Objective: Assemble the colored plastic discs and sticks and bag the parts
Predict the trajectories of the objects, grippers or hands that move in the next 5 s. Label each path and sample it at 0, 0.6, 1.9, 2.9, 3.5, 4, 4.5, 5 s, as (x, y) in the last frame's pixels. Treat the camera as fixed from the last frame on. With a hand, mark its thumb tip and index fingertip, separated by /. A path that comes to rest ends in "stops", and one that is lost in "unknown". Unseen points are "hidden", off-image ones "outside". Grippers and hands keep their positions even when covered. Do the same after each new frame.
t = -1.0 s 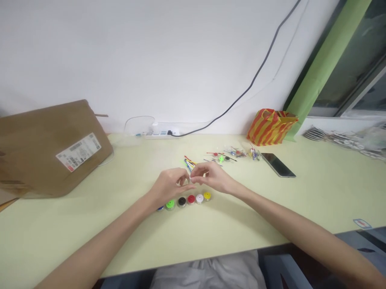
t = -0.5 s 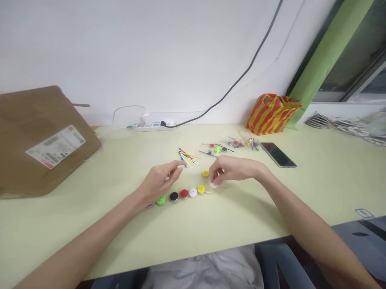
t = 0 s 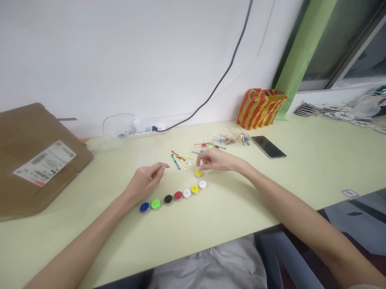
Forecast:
blue plastic disc: (201, 153) (201, 153) (201, 153) (182, 164) (180, 171) (182, 181) (180, 185) (177, 176)
blue plastic stick: (199, 154) (199, 154) (199, 154) (183, 163) (179, 166) (180, 173) (185, 166) (189, 160)
left hand: (164, 168)/(168, 170) (164, 170)/(168, 172) (165, 171)/(168, 174) (178, 176)/(180, 162) (179, 176)/(180, 172) (178, 186)/(180, 186) (177, 189)/(179, 188) (179, 181)/(178, 178)
right hand: (199, 171)/(199, 170) (207, 176)/(211, 174) (210, 151)/(208, 150) (181, 163)/(180, 162) (181, 170)/(180, 171) (179, 182)/(180, 180) (185, 173)/(189, 172) (189, 157)/(189, 146)

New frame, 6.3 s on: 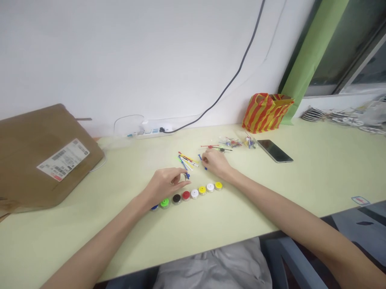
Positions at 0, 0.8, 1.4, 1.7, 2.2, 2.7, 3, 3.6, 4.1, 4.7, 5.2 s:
blue plastic disc: (187, 176) (185, 172) (180, 173) (180, 174) (185, 172) (234, 183) (229, 185) stops
blue plastic stick: (203, 162) (189, 165) (183, 164) (176, 160) (176, 160) (176, 160) (176, 160) (176, 160) (176, 160) hidden hidden
green plastic disc: (216, 151) (216, 151) (216, 151) (216, 151) (216, 151) (216, 151) (216, 151) (216, 151) (216, 151) (192, 154) (191, 167)
green plastic stick: (215, 152) (215, 152) (215, 152) (215, 152) (215, 152) (215, 152) (215, 152) (215, 152) (215, 152) (193, 155) (193, 166)
left hand: (188, 182)/(187, 176) (188, 179)/(183, 174) (186, 178)/(181, 173) (185, 178)/(181, 173) (189, 180)/(183, 172) (184, 174)/(183, 169) (182, 172)/(181, 168) (184, 172)/(182, 169) (183, 172)/(183, 170) (186, 167)/(187, 153) (193, 173)/(193, 167)
right hand: (206, 161)/(205, 164) (194, 165)/(188, 162) (188, 165)/(191, 167) (185, 163)/(188, 166) (185, 171)/(186, 172) (237, 185)/(237, 185) (233, 188)/(231, 187) (230, 186)/(227, 187) (221, 149)/(216, 150) (194, 154)/(194, 155) (193, 172)/(194, 169)

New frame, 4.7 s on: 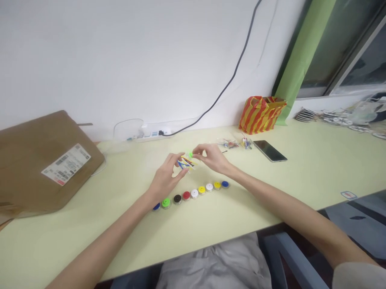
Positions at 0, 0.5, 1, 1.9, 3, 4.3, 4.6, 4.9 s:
green plastic disc: (191, 156) (190, 168) (192, 173) (192, 178) (183, 167) (232, 182) stops
green plastic stick: (192, 157) (192, 167) (193, 167) (198, 178) hidden (189, 160) stops
left hand: (186, 169)/(186, 155) (192, 174)/(193, 169) (194, 177)/(193, 174) (192, 179)/(191, 181) (187, 170)/(187, 165) (185, 167)/(188, 157) (178, 163)/(181, 156) (179, 164)/(183, 157)
right hand: (193, 156)/(193, 157) (192, 173)/(194, 170) (195, 174)/(198, 173) (194, 175)/(197, 173) (183, 167)/(184, 168) (237, 182)/(236, 183) (229, 167)/(232, 169) (220, 155)/(218, 154)

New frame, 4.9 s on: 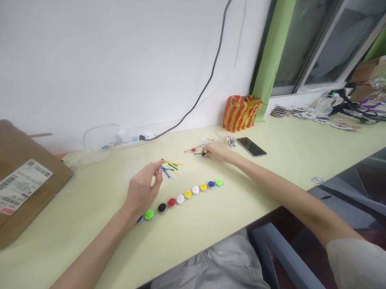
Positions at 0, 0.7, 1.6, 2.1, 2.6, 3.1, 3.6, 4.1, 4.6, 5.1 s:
black plastic disc: (204, 153) (173, 172) (169, 179) (163, 175) (165, 176) (165, 180) (161, 175) (159, 176) (213, 163) (231, 178)
black plastic stick: (203, 153) (174, 171) (169, 176) (166, 175) (167, 172) (177, 173) (179, 161) (176, 164) (171, 167) (171, 167)
left hand: (161, 171)/(165, 163) (171, 177)/(173, 176) (172, 181)/(168, 182) (166, 177)/(167, 180) (170, 180)/(165, 184) (165, 180)/(167, 185) (167, 178)/(164, 175) (171, 179)/(159, 181) (165, 173)/(165, 162) (159, 171)/(162, 164)
right hand: (206, 156)/(204, 155) (171, 178)/(173, 171) (170, 179)/(169, 179) (170, 178)/(170, 175) (168, 178)/(171, 178) (170, 171)/(177, 173) (175, 159)/(176, 160) (163, 176)/(164, 181) (219, 162)/(219, 165) (236, 176)/(235, 178)

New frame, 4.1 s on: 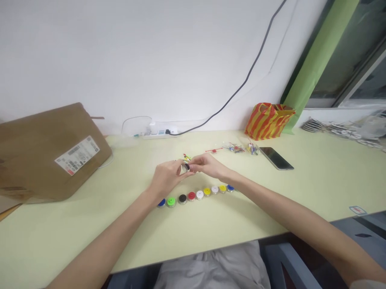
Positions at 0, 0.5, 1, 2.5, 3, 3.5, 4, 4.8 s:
black plastic disc: (187, 166) (238, 164) (253, 183) (248, 185) stops
red plastic disc: (214, 151) (214, 151) (214, 151) (216, 149) (195, 157) (194, 167) (190, 167) (195, 169)
red plastic stick: (213, 149) (213, 149) (213, 149) (214, 148) (195, 154) (196, 169) (203, 159) (190, 157)
left hand: (195, 172)/(183, 172) (190, 166)/(190, 155) (184, 163)/(187, 157) (184, 164)/(188, 159) (192, 166)/(191, 160) (190, 170)/(194, 169) (191, 170)/(193, 163) (199, 178)/(193, 172)
right hand: (189, 167)/(188, 172) (242, 165)/(241, 168) (257, 182)/(256, 185) (218, 149)/(213, 147) (195, 156)/(197, 158) (194, 166)/(198, 170) (200, 158)/(197, 156) (193, 172)/(195, 170)

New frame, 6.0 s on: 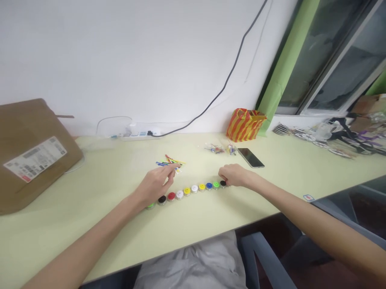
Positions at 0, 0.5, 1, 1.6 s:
left hand: (172, 174)/(180, 169) (172, 175)/(180, 169) (172, 176)/(180, 173) (128, 162)/(134, 153)
right hand: (231, 183)/(228, 183) (225, 187)/(226, 175) (201, 158)/(200, 159) (219, 151)/(211, 147)

